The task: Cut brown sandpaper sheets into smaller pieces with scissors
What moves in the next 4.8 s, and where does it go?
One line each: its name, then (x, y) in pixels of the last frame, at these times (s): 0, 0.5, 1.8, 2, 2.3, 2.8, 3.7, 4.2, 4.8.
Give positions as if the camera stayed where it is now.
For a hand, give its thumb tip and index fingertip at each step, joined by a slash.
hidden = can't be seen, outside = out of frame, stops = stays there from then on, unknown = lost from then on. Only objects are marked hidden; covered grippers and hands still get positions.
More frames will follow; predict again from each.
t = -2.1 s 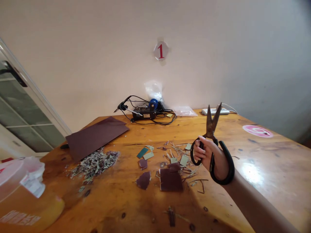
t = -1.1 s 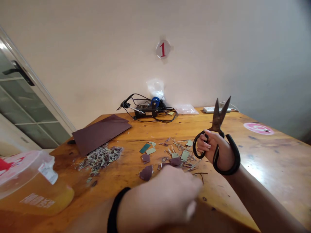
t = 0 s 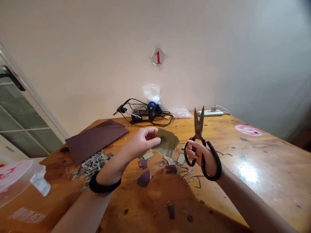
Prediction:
black-handled metal scissors: (199, 138) (199, 138) (208, 135) (209, 135) (206, 135) (198, 137) (185, 151) (180, 154) (180, 153)
small brown sandpaper piece: (166, 141) (176, 143) (180, 138) (180, 138) (177, 141) (164, 119) (157, 114) (168, 123) (169, 125)
left hand: (161, 140)/(159, 142) (167, 140)/(171, 140) (169, 148)/(173, 144) (165, 143)/(163, 144) (171, 136)/(166, 147) (161, 124)/(154, 133) (153, 119)/(145, 130) (164, 128)/(155, 137) (166, 129)/(157, 138)
right hand: (187, 140)/(192, 151) (186, 144)/(186, 148) (188, 140)/(195, 143) (189, 139)/(196, 142) (186, 141)/(193, 143) (189, 139)/(190, 148) (176, 152)/(176, 158) (171, 159)/(172, 164) (175, 154)/(175, 165)

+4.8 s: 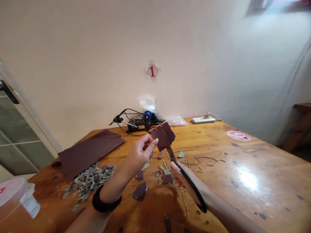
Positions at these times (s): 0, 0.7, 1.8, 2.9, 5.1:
left hand: (160, 140)/(152, 148) (160, 140)/(152, 147) (158, 141)/(152, 148) (159, 141)/(152, 148) (106, 153)/(101, 155)
right hand: (170, 164)/(171, 175) (168, 164)/(174, 177) (169, 164)/(178, 168) (169, 165)/(176, 171) unknown

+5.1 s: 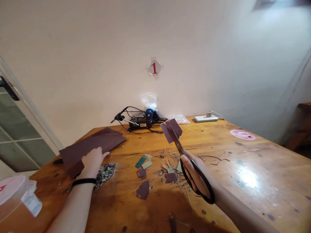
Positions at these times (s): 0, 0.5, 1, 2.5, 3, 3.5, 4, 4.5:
small brown sandpaper piece: hidden hidden hidden (172, 130) (172, 129) (172, 130) (171, 130) (167, 134)
large brown sandpaper sheet with green back: (91, 150) (95, 148) (98, 145) (133, 120) (131, 115) (104, 114) (95, 114) (81, 158)
left hand: (107, 151)/(102, 153) (99, 147)/(98, 152) (95, 146)/(95, 152) (119, 122)/(112, 124) (114, 123)/(110, 125) (99, 127)/(96, 130) (92, 127)/(89, 130) (113, 131)/(113, 133)

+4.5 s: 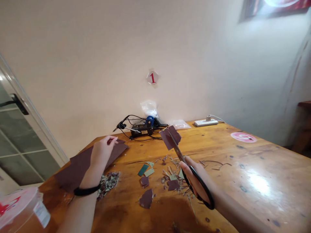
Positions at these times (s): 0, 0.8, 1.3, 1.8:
black-handled metal scissors: (181, 164) (176, 173) (174, 174) (171, 181)
small brown sandpaper piece: (167, 141) (159, 148) (158, 150) (158, 160)
left hand: (116, 140)/(116, 141) (162, 160)/(164, 172) (161, 159)/(162, 173) (162, 161)/(162, 173)

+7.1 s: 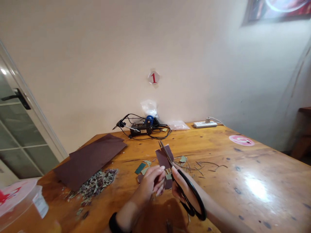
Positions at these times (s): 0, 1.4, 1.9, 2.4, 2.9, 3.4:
black-handled metal scissors: (174, 170) hidden hidden (169, 179) stops
small brown sandpaper piece: (164, 157) (149, 149) (154, 153) (156, 154) stops
left hand: (165, 166)/(161, 181) (147, 151)/(146, 160) (148, 154)/(144, 163) (149, 156)/(147, 164) stops

